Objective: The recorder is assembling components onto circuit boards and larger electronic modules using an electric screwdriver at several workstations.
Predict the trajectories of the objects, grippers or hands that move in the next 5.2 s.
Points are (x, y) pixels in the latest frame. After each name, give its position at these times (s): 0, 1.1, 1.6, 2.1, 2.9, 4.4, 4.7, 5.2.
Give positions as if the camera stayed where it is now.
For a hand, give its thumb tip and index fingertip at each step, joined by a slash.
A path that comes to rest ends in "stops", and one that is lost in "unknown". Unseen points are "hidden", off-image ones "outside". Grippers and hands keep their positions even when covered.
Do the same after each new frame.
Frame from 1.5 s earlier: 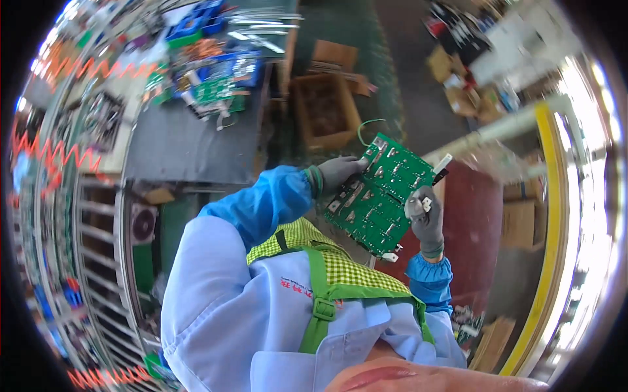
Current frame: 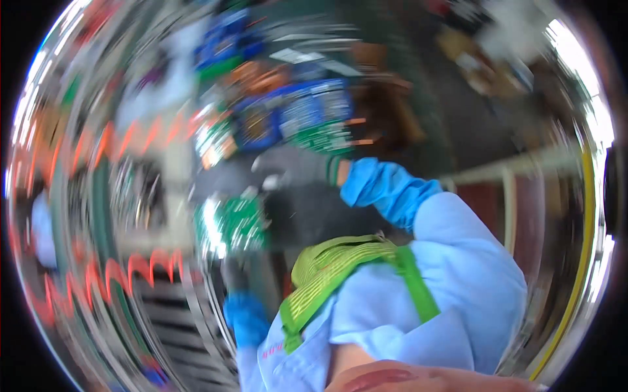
pair of green circuit boards: (232, 225) (207, 226) stops
pair of green circuit boards: hidden (519, 294) (521, 290) (496, 244) (300, 221) (286, 213) stops
single green circuit board: hidden (510, 340) (510, 340) (510, 340) (510, 340) (510, 340) (503, 345) (515, 300)
left hand: (232, 256)/(237, 251) (438, 231)/(433, 220) (454, 238)/(452, 229) (494, 215)/(490, 211) (291, 235)/(286, 231) (458, 234)/(454, 229) (475, 250)/(473, 244) (481, 250)/(474, 245)
right hand: (269, 187)/(256, 168) (524, 298)/(520, 302) (528, 303)/(525, 303) (511, 255)/(513, 252) (291, 204)/(294, 199) (511, 328)/(508, 339) (513, 328)/(511, 334) (524, 315)/(523, 310)

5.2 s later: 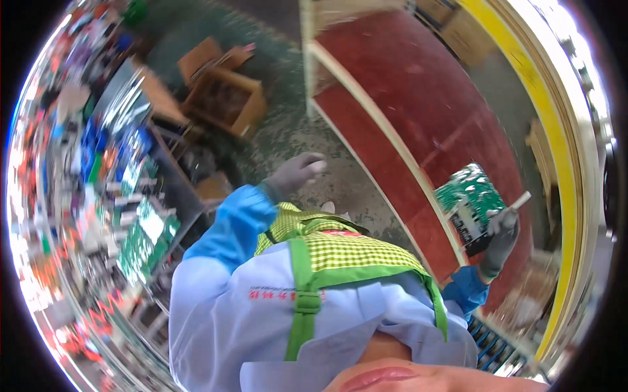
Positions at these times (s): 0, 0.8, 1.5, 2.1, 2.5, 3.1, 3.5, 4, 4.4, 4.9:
single green circuit board: (471, 204) (177, 201) (175, 200) (168, 200) (167, 197) (160, 196) stops
bunch of bent copper strips: hidden hidden hidden hidden hidden hidden (110, 153) (111, 153) (100, 180) (155, 219)
left hand: (323, 164)/(325, 160) (189, 211)/(188, 206) (177, 223)/(183, 220) (168, 231)/(174, 228) (115, 207)/(116, 205) (129, 182)/(125, 180) (130, 183)/(128, 184) (124, 183)/(123, 183) (124, 182)/(123, 182) (94, 182)/(98, 180)
right hand: (504, 221)/(499, 213) (165, 171)/(163, 171) (179, 185)/(181, 176) (175, 190)/(175, 183) (184, 181)/(187, 174) (130, 129)/(132, 118) (112, 155)/(111, 148) (112, 150)/(113, 148) (105, 178)/(104, 176) (162, 225)/(160, 219)

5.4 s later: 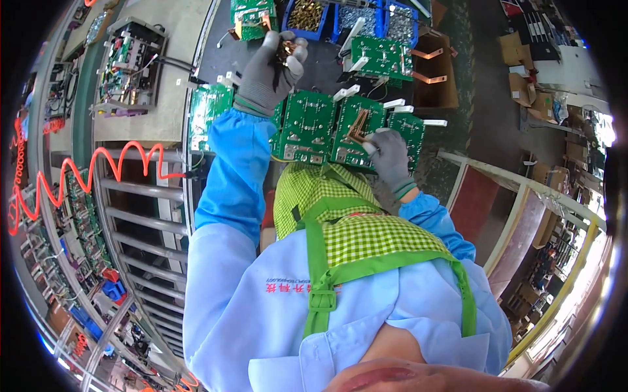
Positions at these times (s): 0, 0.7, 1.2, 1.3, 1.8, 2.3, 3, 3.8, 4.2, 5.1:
handful of brass bolts: (286, 51) (280, 164) (251, 175) (238, 173) hidden hidden hidden hidden hidden hidden
bent copper strip: hidden hidden (365, 126) (346, 131) (240, 121) (245, 133) (207, 156) (208, 155) (205, 160) (201, 174)
left hand: (266, 36)/(288, 37) (263, 152)/(280, 145) (237, 168)/(244, 154) (226, 167)/(233, 152) (201, 159)/(208, 154) (212, 143)/(220, 144) (216, 141)/(227, 141) (214, 145)/(221, 145) (203, 152)/(209, 153) (195, 162)/(201, 162)
right hand: (366, 147)/(368, 140) (370, 149)/(371, 143) (372, 152)/(372, 147) (357, 158)/(354, 152) (262, 123)/(253, 118) (248, 128)/(251, 120) (219, 168)/(216, 161) (219, 163)/(215, 151) (411, 30)/(412, 23) (400, 27)/(400, 28)

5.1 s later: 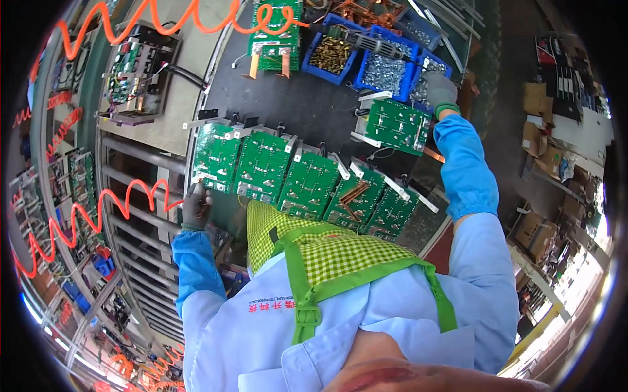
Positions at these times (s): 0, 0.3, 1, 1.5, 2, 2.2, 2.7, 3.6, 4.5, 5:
bent copper strip: (201, 196) (200, 191) (203, 190) (206, 193) (209, 192) (206, 192) (208, 192) (211, 190) (204, 192) (210, 183)
left hand: (197, 184)/(203, 184) (197, 184)/(202, 182) (201, 179)/(208, 178) (212, 182)/(216, 178) (215, 174)/(220, 174) (215, 173)/(219, 174) (216, 172)/(220, 172) (220, 173)/(224, 170) (211, 177)/(216, 179) (202, 182)/(210, 177)
right hand: (429, 80)/(428, 78) (399, 74)/(393, 66) (399, 69)/(398, 62) (209, 175)/(205, 167) (210, 167)/(206, 161) (213, 170)/(205, 163) (212, 172)/(209, 166) (214, 172)/(216, 164) (215, 178)/(213, 167) (257, 215)/(261, 203)

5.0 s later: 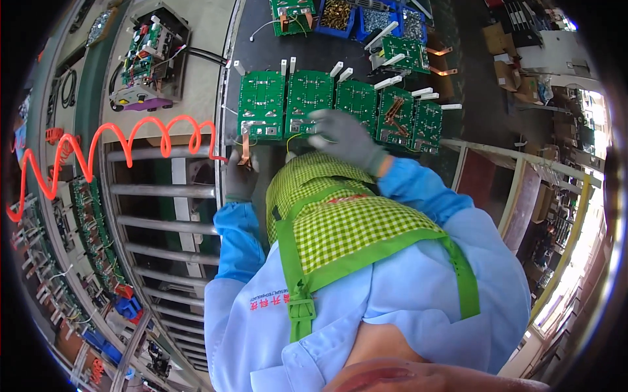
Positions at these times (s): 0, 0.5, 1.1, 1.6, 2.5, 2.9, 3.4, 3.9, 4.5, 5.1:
handful of brass bolts: hidden (294, 164) (277, 150) (278, 149) (280, 147) hidden hidden hidden hidden hidden
bent copper strip: hidden (397, 120) (404, 100) (304, 114) (281, 137) (283, 148) (270, 152) (268, 163) (269, 167) (273, 165)
left hand: (235, 154)/(241, 149) (289, 155)/(297, 148) (268, 138)/(273, 135) (273, 132)/(279, 131) (268, 134)/(280, 128) (273, 132)/(282, 127) (266, 138)/(272, 140) (259, 150)/(263, 149) (254, 158)/(259, 156) (260, 150)/(266, 148)
right hand: (316, 142)/(316, 131) (403, 130)/(408, 127) (400, 117)/(403, 114) (303, 134)/(299, 127) (287, 140)/(276, 136) (290, 146)/(278, 138) (432, 26)/(429, 18) (410, 35)/(407, 32) (405, 20)/(401, 16) (379, 30)/(372, 27)

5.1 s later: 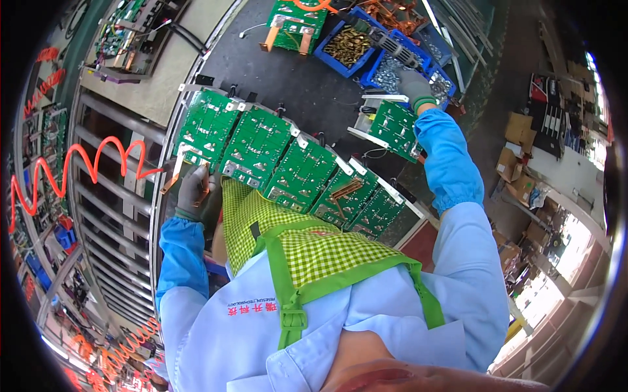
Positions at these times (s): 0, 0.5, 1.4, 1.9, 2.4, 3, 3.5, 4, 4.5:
bent copper strip: (208, 186) (204, 184) (207, 181) (224, 168) (220, 171) (224, 169) stops
left hand: (201, 166)/(209, 165) (205, 163)/(211, 166) (209, 163)/(215, 165) (219, 155)/(226, 156) (219, 158)/(225, 161) (220, 156)/(226, 156) stops
right hand: (401, 79)/(397, 72) (411, 81)/(414, 74) (427, 74)/(426, 69) (214, 159)/(212, 151) (220, 153)/(218, 146) (221, 158)/(220, 152) (222, 154)/(225, 148) (210, 157)/(220, 146) (212, 163)/(222, 154)

